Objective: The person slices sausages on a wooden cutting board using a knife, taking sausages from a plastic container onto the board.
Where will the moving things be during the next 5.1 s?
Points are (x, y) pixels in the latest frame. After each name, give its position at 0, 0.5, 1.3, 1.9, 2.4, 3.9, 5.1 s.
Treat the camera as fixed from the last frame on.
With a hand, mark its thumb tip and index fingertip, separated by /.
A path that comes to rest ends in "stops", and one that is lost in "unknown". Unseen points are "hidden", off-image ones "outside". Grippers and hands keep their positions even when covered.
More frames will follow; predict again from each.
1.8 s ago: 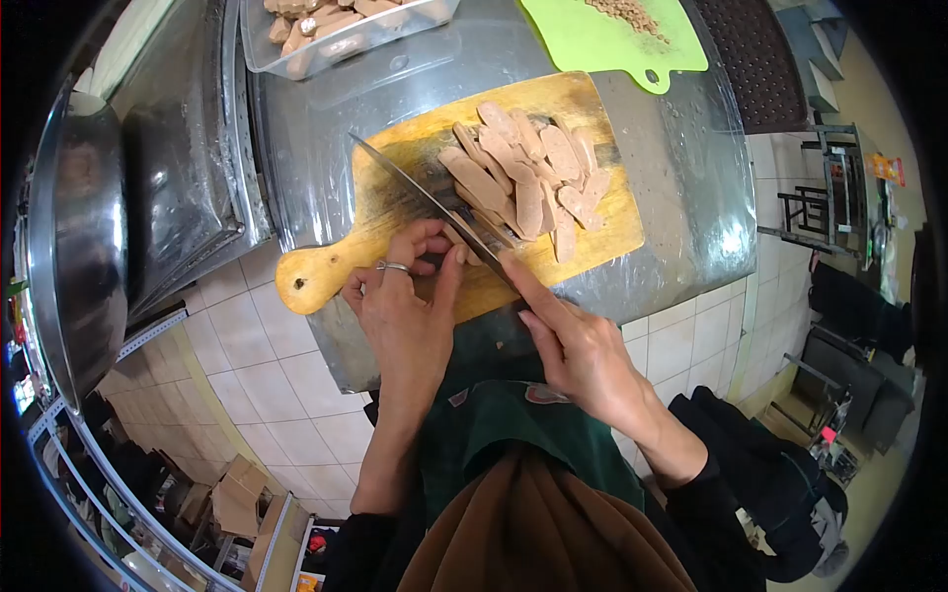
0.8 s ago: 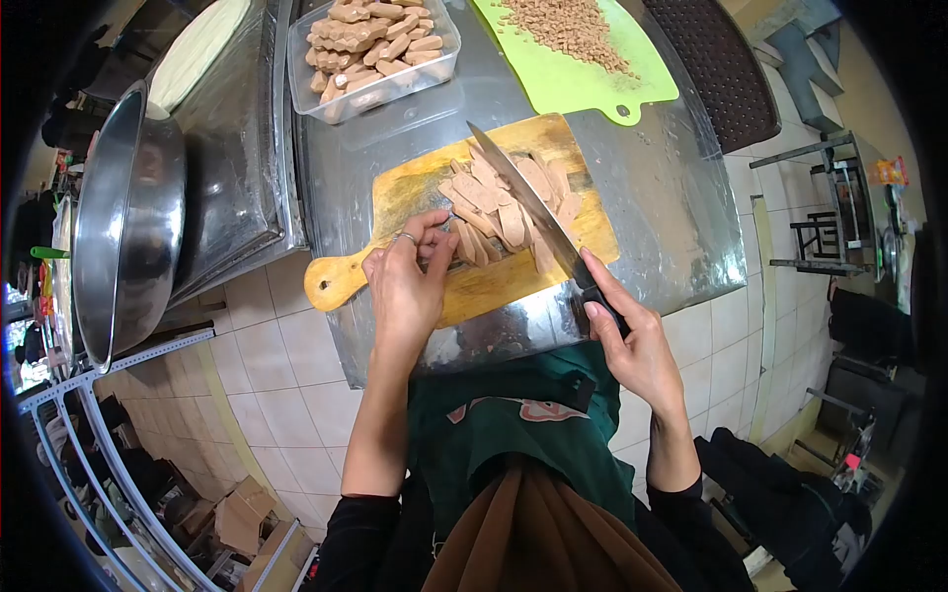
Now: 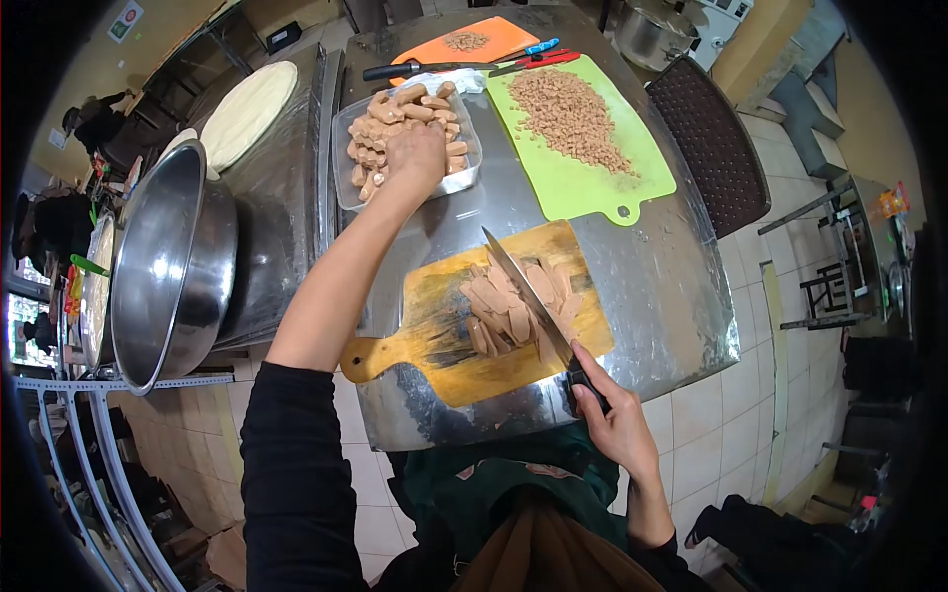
black-handled kitchen knife: (547, 321) (548, 343) (508, 366) (494, 356) (501, 371) (496, 382) (505, 362)
short pale sausage: hidden (419, 135) (465, 345) stops
left hand: (433, 145)/(429, 138) (431, 147)/(420, 137) (451, 342)/(436, 330) (463, 346)/(446, 336) stops
right hand: (578, 391)/(577, 347) (579, 415)/(580, 369) (551, 426)/(541, 376) (539, 419)/(529, 369) (562, 450)/(540, 394) (566, 461)/(535, 401) (561, 431)/(539, 384)

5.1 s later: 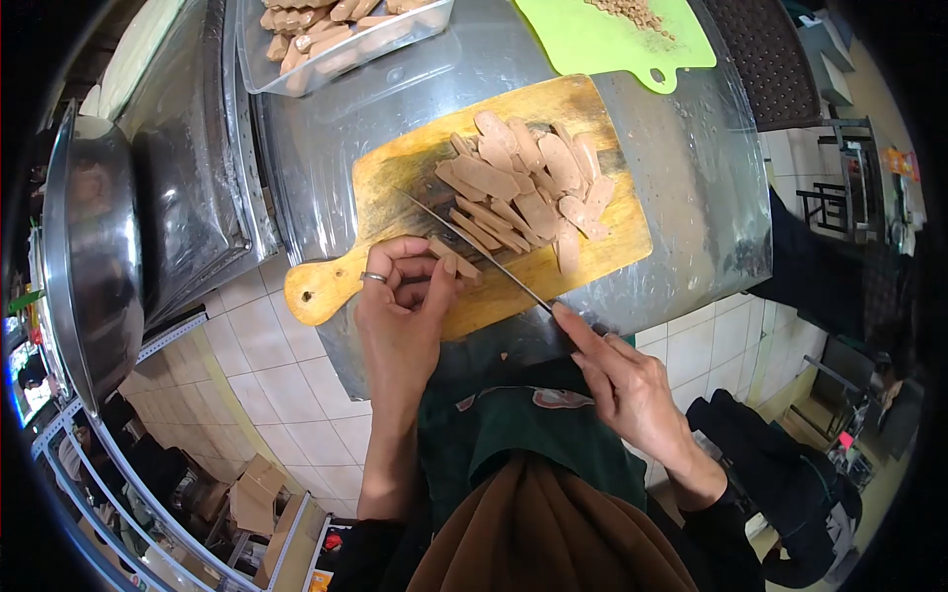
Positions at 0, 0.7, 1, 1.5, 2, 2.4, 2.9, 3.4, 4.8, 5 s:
black-handled kitchen knife: (511, 275) (515, 302) (509, 306) (482, 284) (456, 250) (467, 260) (523, 310) (498, 274) (562, 237) (574, 217)
short pale sausage: (455, 259) (454, 260) (455, 262) (459, 266) (467, 272) (463, 260) (464, 259) (467, 259) (422, 182) (414, 159)
left hand: (446, 260)/(426, 247) (445, 259)/(429, 247) (443, 263)/(428, 247) (442, 265)/(428, 252) (450, 266)/(436, 252) (450, 263)/(437, 254) (453, 267)/(439, 256) (459, 269)/(437, 251) (412, 146)/(401, 126) (358, 57)/(353, 52)
right hand: (590, 367)/(565, 309) (597, 398)/(576, 342) (604, 411)/(569, 346) (569, 380)/(534, 305) (532, 347)/(507, 276) (561, 344)/(527, 289) (598, 387)/(578, 342) (569, 340)/(547, 288) (603, 330)/(600, 257) (613, 320)/(612, 244)

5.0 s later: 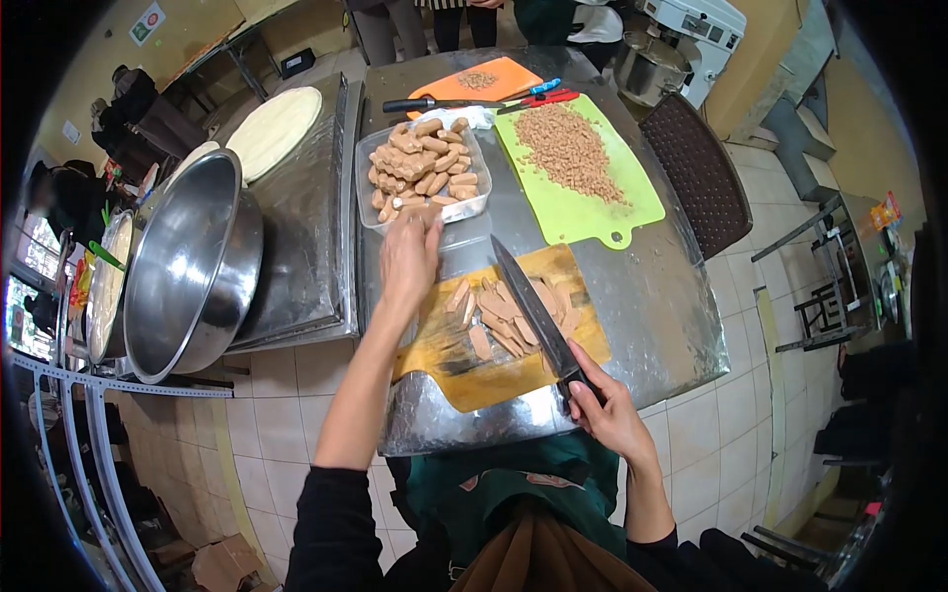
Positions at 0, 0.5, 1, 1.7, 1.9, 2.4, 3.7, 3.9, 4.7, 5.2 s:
black-handled kitchen knife: (545, 326) (562, 334) (492, 377) (503, 370) (495, 366) (502, 382) (479, 372) (491, 384) (500, 371) (498, 386)
short pale sausage: hidden (448, 137) (417, 298) (471, 359) stops
left hand: (436, 225)/(432, 220) (449, 158)/(446, 149) (433, 313)/(416, 284) (470, 361)/(455, 347) (472, 362)/(458, 350) (471, 360)/(459, 352) stops
right hand: (572, 389)/(570, 343) (586, 397)/(587, 351) (534, 434)/(521, 388) (543, 429)/(531, 382) (536, 422)/(524, 374) (561, 460)/(542, 406) (538, 454)/(511, 386) (554, 465)/(525, 395) (551, 443)/(533, 386) (558, 462)/(534, 402)

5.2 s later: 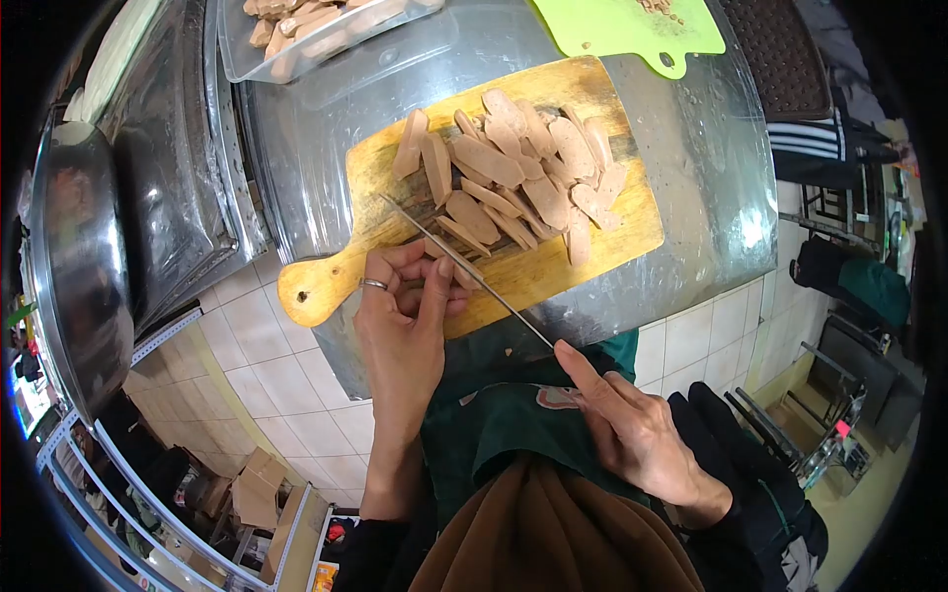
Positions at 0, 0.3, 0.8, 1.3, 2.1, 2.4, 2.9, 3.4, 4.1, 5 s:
black-handled kitchen knife: (501, 300) (499, 302) (470, 275) (457, 258) (515, 275) (552, 287) (556, 272) (572, 256) (582, 227) (577, 259)
short pale sausage: (455, 265) (454, 261) (453, 259) (450, 263) (454, 264) (440, 267) (454, 279) (427, 234) (449, 215) (449, 215)
left hand: (441, 260)/(429, 251) (440, 261)/(430, 248) (442, 264)/(430, 249) (444, 267)/(430, 254) (439, 267)/(428, 244) (412, 251)/(417, 219) (461, 295)/(459, 270) (400, 246)/(399, 226) (331, 62)/(333, 42) outside
right hand: (596, 413)/(568, 342) (595, 410)/(562, 343) (564, 379)/(532, 305) (557, 370)/(517, 292) (577, 362)/(555, 303) (590, 352)/(569, 282) (592, 336)/(582, 265) (610, 339)/(603, 264) (615, 326)/(614, 245) (612, 361)/(613, 287)

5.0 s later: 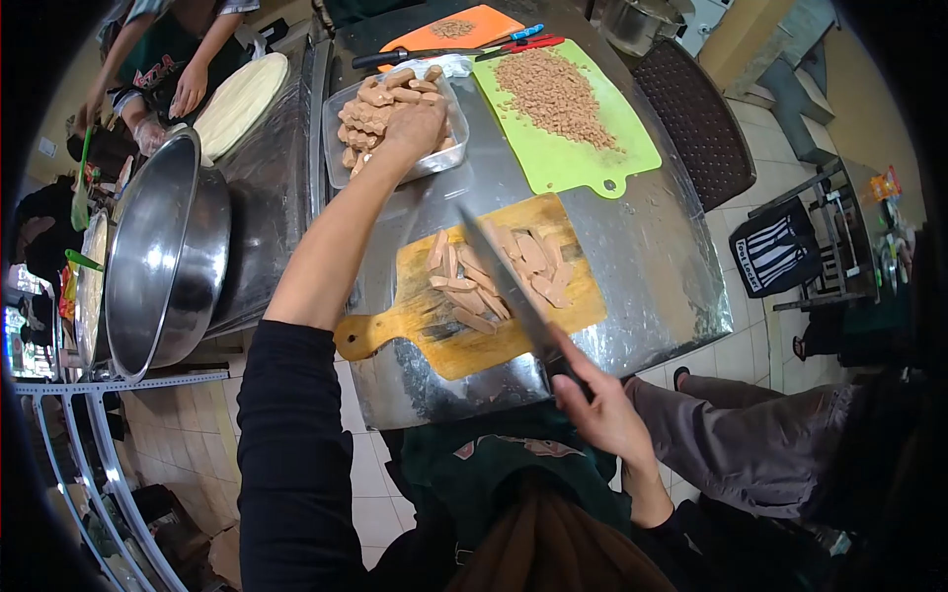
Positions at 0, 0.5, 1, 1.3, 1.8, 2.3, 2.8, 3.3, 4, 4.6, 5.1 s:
black-handled kitchen knife: (527, 314) (456, 309) (481, 319) (473, 330) (474, 335) (475, 348) (462, 341) (449, 330) (487, 330) (479, 355) (476, 373)
short pale sausage: (440, 130) (387, 189) (437, 319) (439, 320) stops
left hand: (448, 123)/(438, 114) (387, 171)/(373, 168) (437, 315)/(425, 312) (438, 323)/(425, 315) (443, 321)/(432, 315) (439, 323)/(429, 320) (438, 327)/(426, 323) (441, 326)/(429, 321) (439, 318)/(434, 317) (437, 320)/(430, 320) (435, 328)/(424, 327)
right hand: (558, 385)/(553, 331) (501, 377)/(485, 320) (523, 373)/(510, 321) (518, 391)/(506, 338) (536, 405)/(517, 355) (556, 422)/(519, 363) (538, 412)/(501, 347) (524, 401)/(487, 341) (543, 392)/(523, 347) (558, 427)/(523, 369) (570, 437)/(530, 388)

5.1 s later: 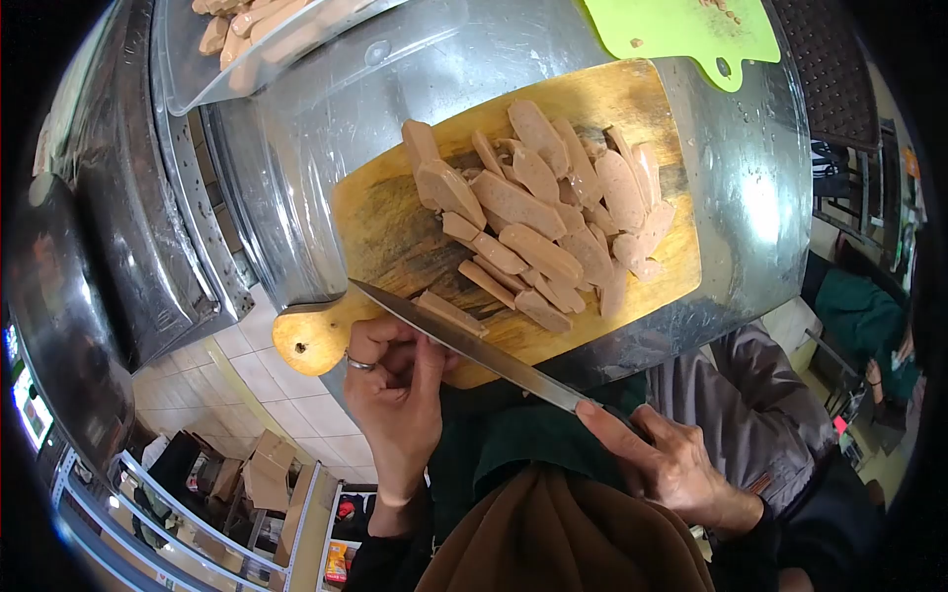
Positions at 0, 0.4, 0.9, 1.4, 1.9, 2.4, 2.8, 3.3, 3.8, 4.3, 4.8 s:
black-handled kitchen knife: (501, 363) (503, 367) (461, 330) (457, 320) (527, 325) (512, 353) (494, 345) (478, 333) (459, 313) (506, 346) (619, 311)
short pale sausage: (449, 317) (449, 318) (447, 315) (451, 319) (447, 320) (448, 329) (450, 326) (447, 325) (449, 319) (446, 329) (450, 298)
left hand: (432, 332)/(412, 330) (431, 335)/(412, 333) (432, 329)/(415, 326) (435, 324)/(418, 313) (433, 326)/(420, 309) (430, 329)/(422, 316) (428, 329)/(422, 316) (428, 328)/(422, 323) (433, 323)/(423, 315) (433, 326)/(425, 317) (447, 288)/(424, 266)
right hand: (630, 462)/(589, 410) (631, 471)/(590, 416) (585, 429)/(541, 370) (569, 418)/(528, 359) (601, 411)/(589, 368) (617, 437)/(597, 397) (593, 422)/(569, 381) (574, 414)/(549, 369) (569, 399)/(536, 351) (603, 417)/(580, 383) (654, 397)/(657, 333)

